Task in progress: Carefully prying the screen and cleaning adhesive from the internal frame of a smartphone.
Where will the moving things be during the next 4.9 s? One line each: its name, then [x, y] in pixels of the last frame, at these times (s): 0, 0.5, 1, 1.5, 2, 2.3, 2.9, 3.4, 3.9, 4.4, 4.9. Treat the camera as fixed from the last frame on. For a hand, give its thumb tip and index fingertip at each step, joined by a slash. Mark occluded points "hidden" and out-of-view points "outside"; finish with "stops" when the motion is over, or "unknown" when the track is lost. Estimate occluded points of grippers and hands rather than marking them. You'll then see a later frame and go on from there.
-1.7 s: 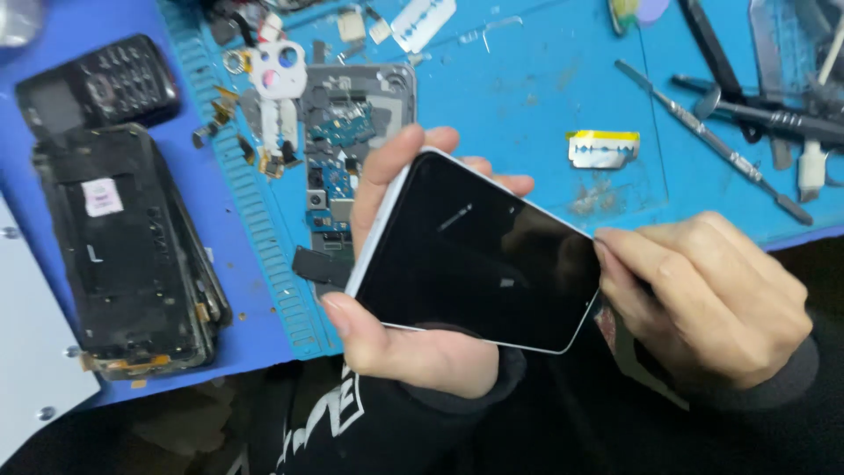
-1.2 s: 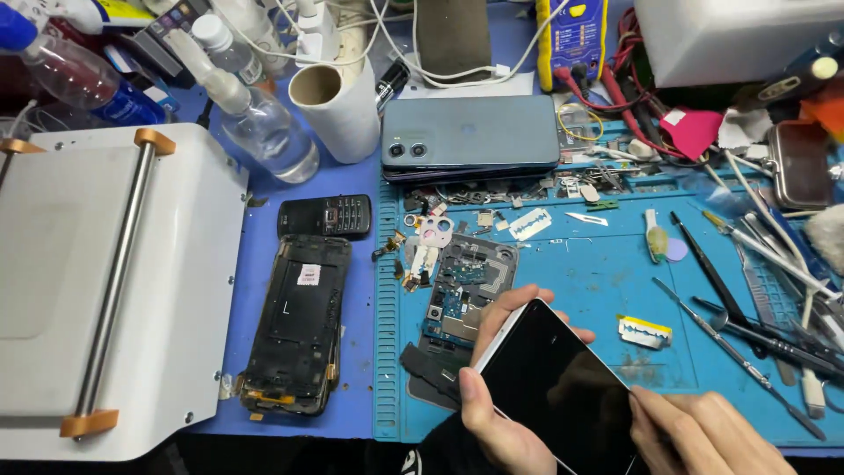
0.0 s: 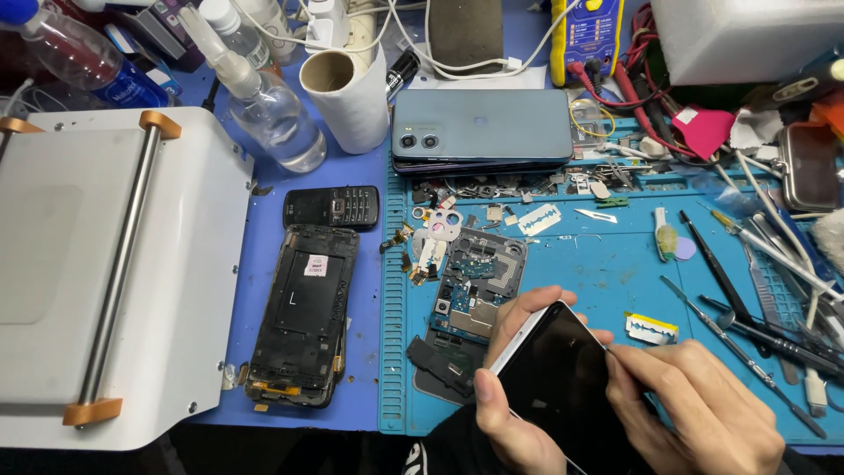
white-framed smartphone: [567, 393] [559, 394] [574, 396] [577, 394] [592, 392] [604, 385] [606, 394] [611, 382] [615, 386] [640, 392] [640, 392]
thin black plastic pry strip: [646, 393] [630, 377] [677, 396] [719, 413] [756, 428] [767, 442] [801, 474] [759, 472] [717, 469] [675, 467] [619, 461]
left hand: [470, 368]/[559, 296] [480, 375]/[564, 305] [471, 372]/[552, 295] [474, 359]/[541, 283] [480, 342]/[544, 304] [496, 331]/[541, 291] [600, 409]/[526, 302] [610, 396]/[533, 298] [596, 444]/[532, 329] outside/[681, 433] [640, 424]/[658, 417]
right hand: [614, 357]/[626, 343] [591, 332]/[602, 313] [639, 314]/[643, 296] [695, 357]/[710, 339] [712, 390]/[726, 387] [718, 404]/[720, 396] [754, 426]/[746, 417] [811, 457]/[755, 439] [756, 436]/[741, 410] [668, 467]/[695, 456] outside

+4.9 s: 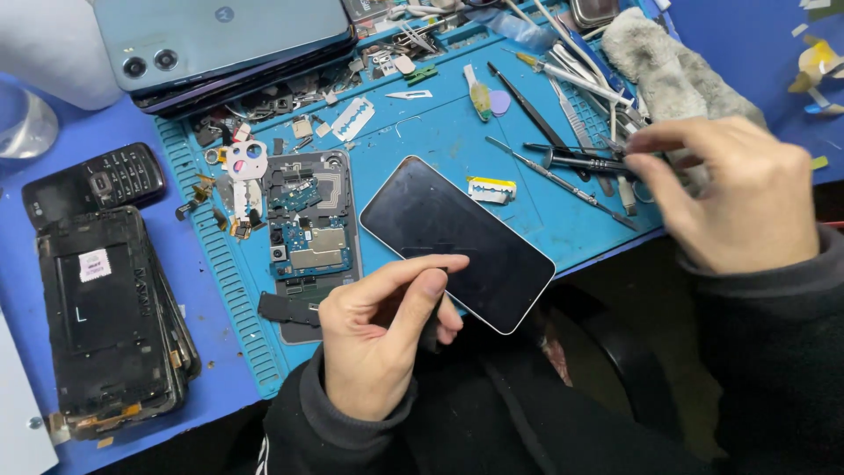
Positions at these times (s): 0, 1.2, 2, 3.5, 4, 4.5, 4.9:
thin black plastic pry strip: [430, 317] [387, 300] [378, 279] [515, 272] [509, 274] [508, 281] [507, 291]
small metal scissors: [613, 149] [675, 169] [668, 176] [575, 303] [569, 305] [579, 310] [578, 318]
left hand: [438, 275]/[458, 260] [435, 278]/[416, 262] [413, 254]/[419, 231] [520, 253]/[515, 246] [516, 259]/[512, 249] [508, 263]/[504, 257] [516, 278]/[510, 274]
right hand: [627, 159]/[640, 142] [657, 197]/[666, 173] [691, 181]/[672, 156] [580, 346]/[563, 321] [584, 348]/[539, 298] [589, 357]/[594, 345] [596, 365]/[600, 359]

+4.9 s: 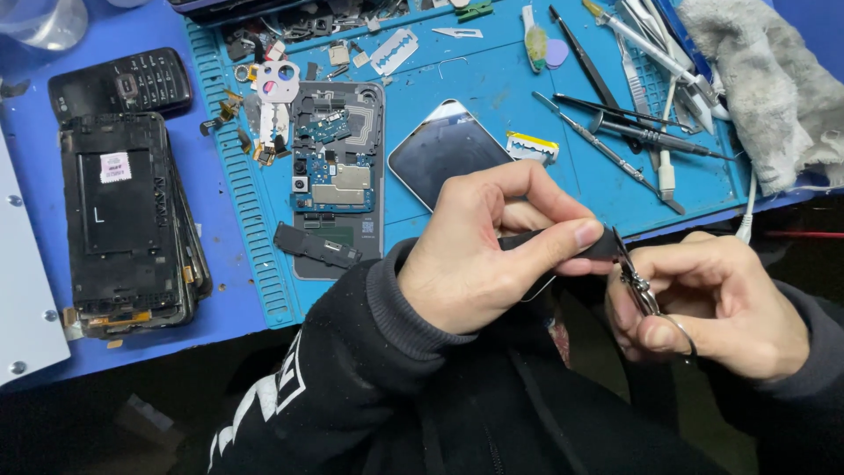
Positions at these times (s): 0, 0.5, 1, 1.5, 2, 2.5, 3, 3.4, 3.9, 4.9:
white-framed smartphone: [464, 172] [464, 172] [464, 172] [464, 172] [464, 172] [464, 172] [464, 172] [464, 172] [513, 206] [443, 166]
thin black plastic pry strip: [570, 244] [579, 261] [648, 300] [683, 322] [664, 308] [463, 239] [553, 230] [595, 260] [633, 287] [576, 228]
small metal scissors: [638, 285] [642, 302] [717, 347] [765, 367] outside [763, 37] [814, 1] stops
left hand: [584, 230]/[575, 227] [588, 244]/[579, 243] [658, 289]/[635, 235] [712, 318]/[696, 253] [711, 318]/[733, 256] [515, 224]/[530, 190] [513, 206]/[508, 195] [468, 186]/[431, 84] [430, 168]/[431, 74] [231, 181]/[383, 9]
right hand: [643, 337]/[643, 335] [643, 351]/[651, 337] [711, 398]/[700, 381] [750, 408]/[728, 399] [766, 219]/[794, 198] [758, 47]/[804, 6] [564, 252]/[574, 185] [645, 215]/[628, 203] [584, 287]/[620, 252] [542, 238]/[534, 177]

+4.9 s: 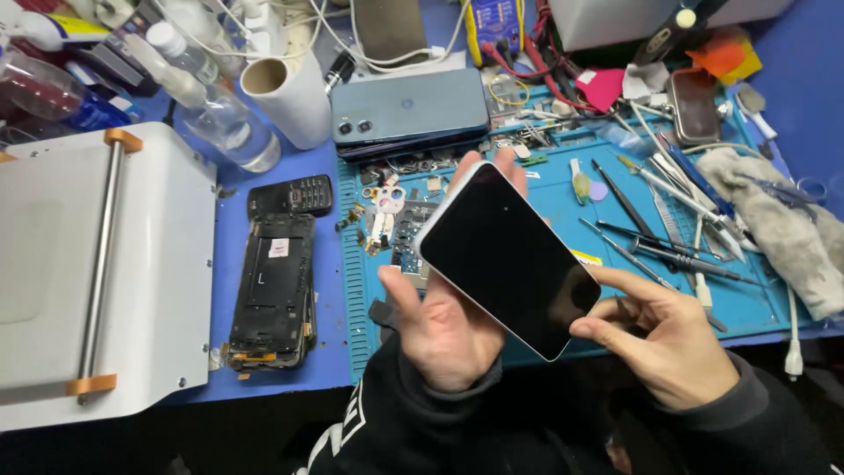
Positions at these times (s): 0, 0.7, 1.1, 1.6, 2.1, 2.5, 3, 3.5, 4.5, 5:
white-framed smartphone: [508, 261] [479, 264] [482, 269] [484, 269] [471, 258] [475, 245] [480, 251] [480, 253] [484, 259] [483, 263]
thin black plastic pry strip: [626, 323] [620, 281] [615, 248] [585, 242] [555, 237] [565, 231] [563, 236] [581, 273] [567, 277] [569, 281]
left hand: [380, 263]/[475, 165] [384, 251]/[472, 172] [391, 249]/[481, 179] [397, 259]/[490, 186] [394, 243]/[485, 181] [386, 227]/[473, 192] [393, 234]/[473, 198] [401, 244]/[486, 208] [409, 260]/[491, 209] [411, 263]/[494, 220]
right hand: [594, 329]/[587, 276] [608, 242]/[598, 220] [572, 230]/[580, 216] [538, 220]/[544, 204] [521, 225]/[530, 207] [529, 209]/[531, 192] [527, 227]/[531, 205] [539, 266]/[528, 252] [532, 248]/[536, 230] [537, 264]/[536, 235]

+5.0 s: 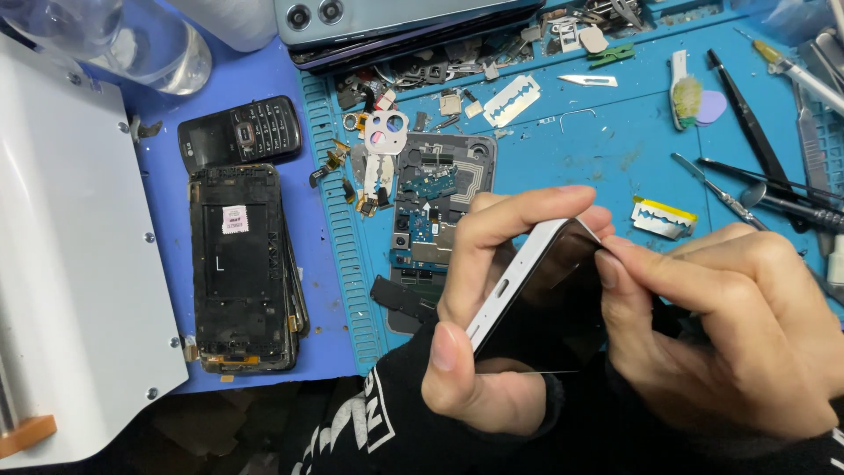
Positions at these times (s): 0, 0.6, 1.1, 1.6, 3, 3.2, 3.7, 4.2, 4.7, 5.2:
white-framed smartphone: [543, 298] [547, 299] [570, 318] [558, 337] [560, 334] [562, 336] [568, 343] [565, 342] [567, 302] [585, 309]
thin black plastic pry strip: [667, 314] [671, 301] [685, 278] [667, 297] [661, 308] [664, 312] [681, 317] [691, 300] [806, 261] [749, 252]
razor blade with yellow tape: [663, 218] [663, 218] [663, 218] [663, 218] [663, 218] [663, 218] [663, 218] [663, 218] [663, 218] [690, 226]
left hand: [433, 316]/[560, 219] [456, 323]/[567, 197] [467, 335]/[585, 197] [463, 348]/[580, 199] [458, 324]/[572, 186] [467, 331]/[582, 192] [486, 358]/[591, 203] [484, 355]/[592, 203] [454, 304]/[549, 190] [471, 302]/[565, 191]
right hand: [611, 268]/[624, 242] [599, 251]/[622, 229] [623, 202]/[651, 185] [609, 217]/[644, 205] [628, 240]/[648, 241] [626, 242]/[649, 241] [629, 230]/[662, 229] [632, 220]/[660, 215] [764, 242]/[780, 226] [684, 244]/[705, 218]

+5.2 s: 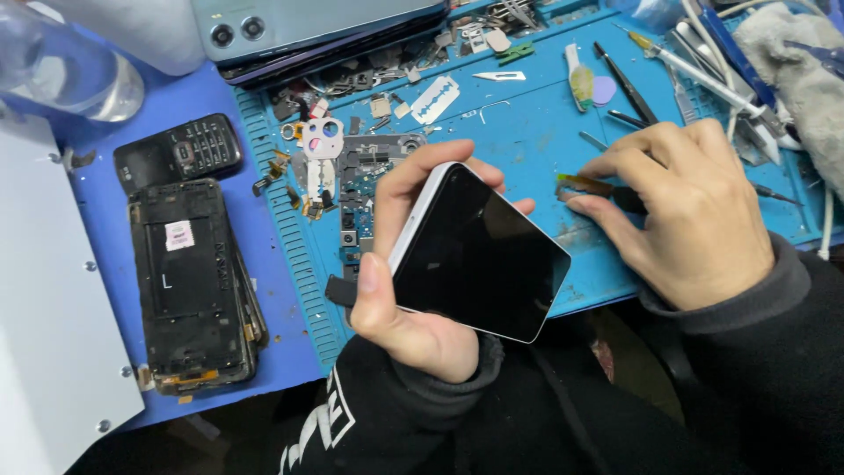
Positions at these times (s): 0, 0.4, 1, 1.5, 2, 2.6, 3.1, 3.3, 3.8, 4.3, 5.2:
white-framed smartphone: [477, 256] [463, 245] [450, 239] [447, 244] [444, 248] [458, 289] [451, 297] [456, 299] [455, 300] [454, 291] [465, 250]
razor blade with yellow tape: [583, 187] [511, 151] [488, 151] [483, 156] [474, 160] [475, 178] [477, 187] [486, 193] [483, 195] [500, 202] [525, 211]
left hand: [362, 256]/[454, 161] [343, 244]/[445, 162] [350, 246]/[452, 166] [353, 255]/[457, 163] [350, 258]/[456, 160] [365, 299]/[455, 162] [363, 309]/[452, 165] [371, 310]/[453, 169] [365, 305]/[455, 174] [357, 293]/[454, 171] [379, 265]/[461, 172]
right hand: [581, 204]/[591, 176] [515, 155]/[521, 96] [499, 158]/[493, 134] [492, 168]/[489, 139] [491, 162]/[484, 138] [494, 182]/[496, 157] [488, 187]/[498, 173] [494, 195]/[502, 178] [496, 201]/[501, 176] [507, 208]/[510, 184] [534, 217]/[535, 198]

